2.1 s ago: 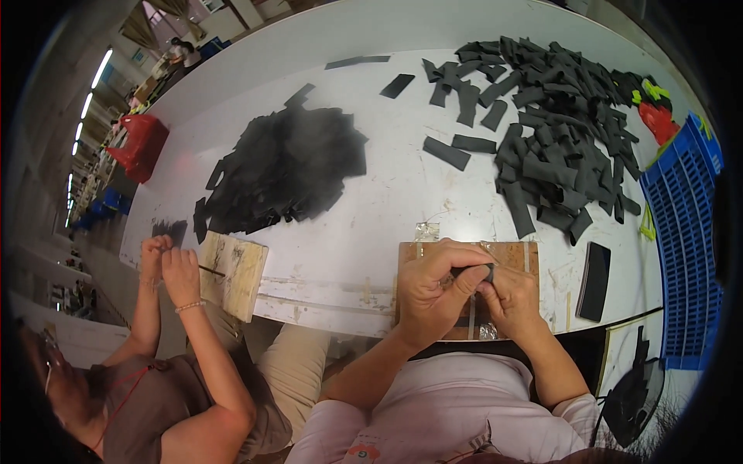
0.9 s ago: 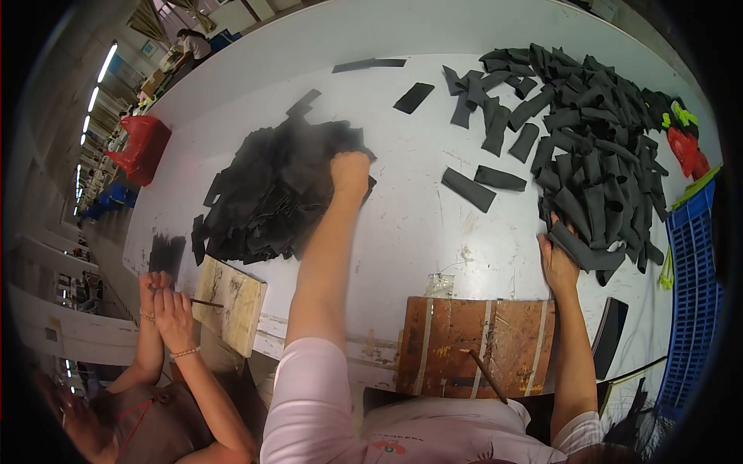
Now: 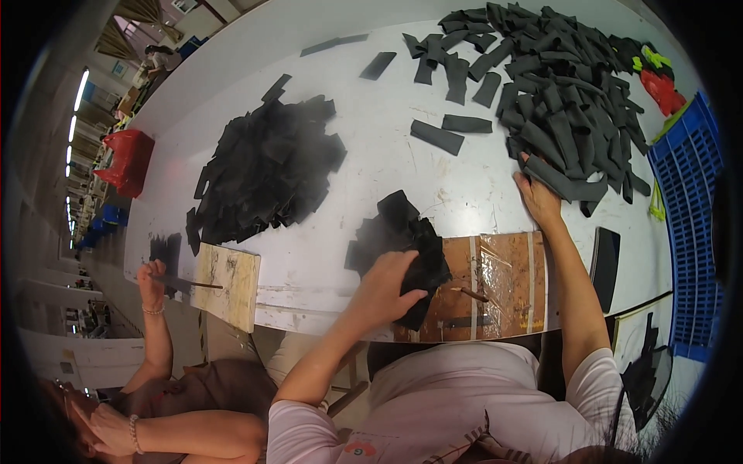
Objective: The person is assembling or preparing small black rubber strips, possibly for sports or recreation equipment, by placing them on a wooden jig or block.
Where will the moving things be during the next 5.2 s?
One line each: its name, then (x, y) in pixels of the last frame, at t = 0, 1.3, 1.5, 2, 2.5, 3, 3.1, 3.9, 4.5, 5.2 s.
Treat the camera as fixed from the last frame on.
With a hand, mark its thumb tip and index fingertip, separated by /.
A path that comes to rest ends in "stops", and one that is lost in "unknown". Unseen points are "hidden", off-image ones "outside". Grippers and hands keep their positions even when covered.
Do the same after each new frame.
dark grey fabric sleeve: hidden (459, 355) (456, 352) (466, 320) (471, 309) (464, 309) (465, 302) (479, 339) (482, 327) (462, 289)
left hand: (413, 285)/(412, 250) (419, 338)/(428, 323) (443, 346)/(447, 336) (454, 329)/(454, 323) (459, 328)/(461, 325) (467, 330)/(465, 312) (456, 316)/(457, 304) (459, 355)/(464, 350) (463, 326)/(448, 300) (445, 277)/(459, 264)
right hand: (519, 175)/(528, 154) (469, 350)/(470, 341) (469, 351)/(471, 340) (460, 343)/(471, 320) (475, 331)/(477, 324) (478, 329)/(479, 329) (481, 319)/(479, 323) (496, 346)/(495, 343) (491, 317)/(503, 316) (475, 276)/(478, 293)

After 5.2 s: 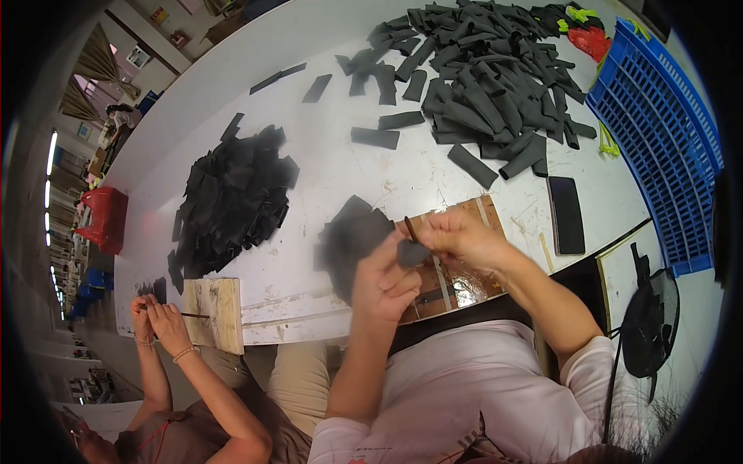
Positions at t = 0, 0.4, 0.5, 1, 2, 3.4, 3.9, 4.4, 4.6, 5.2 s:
dark grey fabric sleeve: (412, 253) (397, 236) (406, 238) (417, 253) (405, 244) (418, 245) (401, 252) (455, 117) hidden hidden
left hand: (393, 245)/(403, 231) (376, 231)/(382, 207) (383, 235)/(388, 214) (397, 252)/(395, 237) (386, 247)/(385, 239) (425, 239)/(422, 234) (366, 247)/(377, 239) (353, 199)/(359, 198) (357, 186)/(351, 175) (370, 204)/(366, 198)
right hand: (420, 238)/(429, 254) (411, 213)/(418, 232) (415, 220)/(422, 240) (412, 236)/(417, 249) (424, 263)/(424, 231) (429, 260)/(424, 247) (421, 265)/(435, 257) (435, 158)/(447, 185) (449, 124)/(445, 146) (445, 258)/(448, 263)

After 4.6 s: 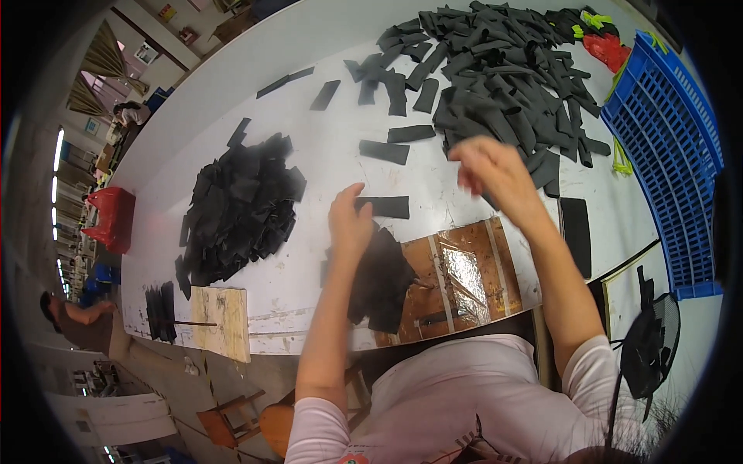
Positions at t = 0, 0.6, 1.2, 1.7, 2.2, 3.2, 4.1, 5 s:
dark grey fabric sleeve: (383, 206) (388, 215) (437, 130) stops
dark grey fabric sleeve: hidden hidden hidden hidden hidden (437, 310) (444, 285) (428, 309)
left hand: (367, 201)/(361, 190) (380, 225)/(376, 218) (366, 223)/(357, 208) (378, 257)/(375, 252) (366, 259)/(364, 257) (419, 308)/(415, 300) (427, 317)/(424, 311) (426, 325)/(419, 305)
right hand: (465, 152)/(459, 171) (452, 281)/(455, 284) (453, 300)/(456, 300) (438, 316)/(445, 314) (436, 321)/(443, 319) (439, 319)/(441, 306) (439, 336)/(449, 311) (436, 309)/(434, 310)

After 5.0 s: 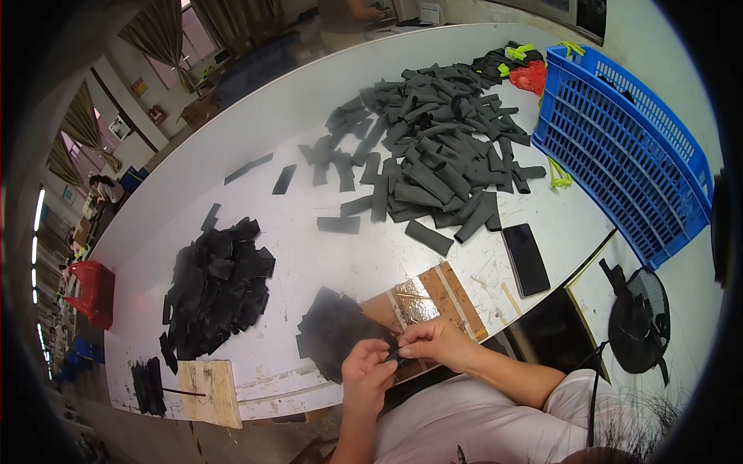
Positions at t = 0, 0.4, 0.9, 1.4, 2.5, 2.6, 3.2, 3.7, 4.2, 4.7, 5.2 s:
dark grey fabric sleeve: (394, 349) (388, 349) (400, 359) (393, 382) (385, 323) (383, 327) (378, 321) (370, 326) (394, 320) (389, 320) (372, 314)
left hand: (394, 362)/(384, 347) (381, 354)/(373, 345) (395, 358)/(387, 346) (370, 375)/(372, 359) (370, 326)/(356, 304) (369, 327)/(360, 310) (368, 322)/(358, 303) (364, 331)/(359, 316) (404, 316)/(398, 309) (366, 321)/(368, 307) (324, 323)/(330, 314)
right hand: (401, 348)/(400, 350) (394, 347)/(395, 354) (399, 344)/(397, 345) (394, 357)/(398, 354) (369, 307)/(380, 318) (377, 314)/(389, 324) (381, 307)/(389, 319) (391, 330)/(392, 317) (402, 322)/(394, 317) (399, 324)/(400, 316) (394, 305)/(400, 295)

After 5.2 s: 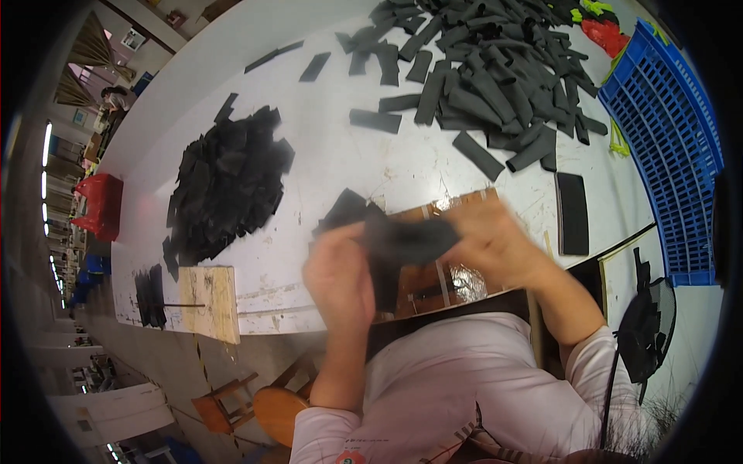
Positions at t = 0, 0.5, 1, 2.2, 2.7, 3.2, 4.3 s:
dark grey fabric sleeve: hidden hidden (414, 271) (436, 299) (432, 299) (431, 264) (443, 319)
left hand: (351, 242)/(359, 230) (363, 252)/(354, 243) (404, 282)/(395, 278) (409, 296)/(403, 277) (420, 296)/(419, 288) (421, 275)/(418, 271) (432, 332)/(436, 298)
right hand: (443, 233)/(451, 222) (441, 270)/(446, 282) (428, 286)/(438, 264) (443, 293)/(441, 288) (441, 288)/(444, 275) (442, 273)/(442, 268) (447, 292)/(445, 297)

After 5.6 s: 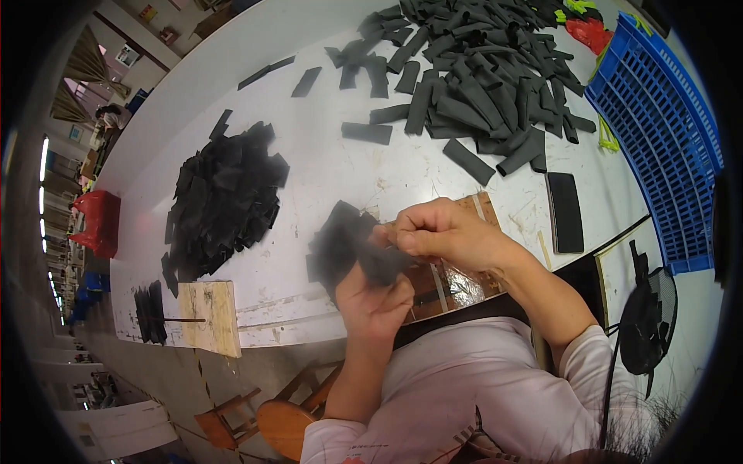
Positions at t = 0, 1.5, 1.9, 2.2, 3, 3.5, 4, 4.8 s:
dark grey fabric sleeve: (384, 262) (406, 252) (402, 261) (450, 90) hidden hidden hidden hidden
dark grey fabric sleeve: hidden hidden hidden hidden hidden (451, 273) (453, 269) (430, 273)
left hand: (373, 253)/(386, 230) (361, 246)/(371, 241) (357, 251)/(365, 247) (380, 263)/(372, 254) (367, 282)/(369, 278) (410, 307)/(398, 283) (423, 300)/(421, 290) (427, 286)/(424, 283)
right hand: (399, 238)/(412, 251) (428, 254)/(430, 244) (416, 268)/(424, 260) (439, 147)/(438, 177) (420, 295)/(432, 302) (448, 274)/(441, 262) (447, 269)/(443, 263) (443, 288)/(441, 280)

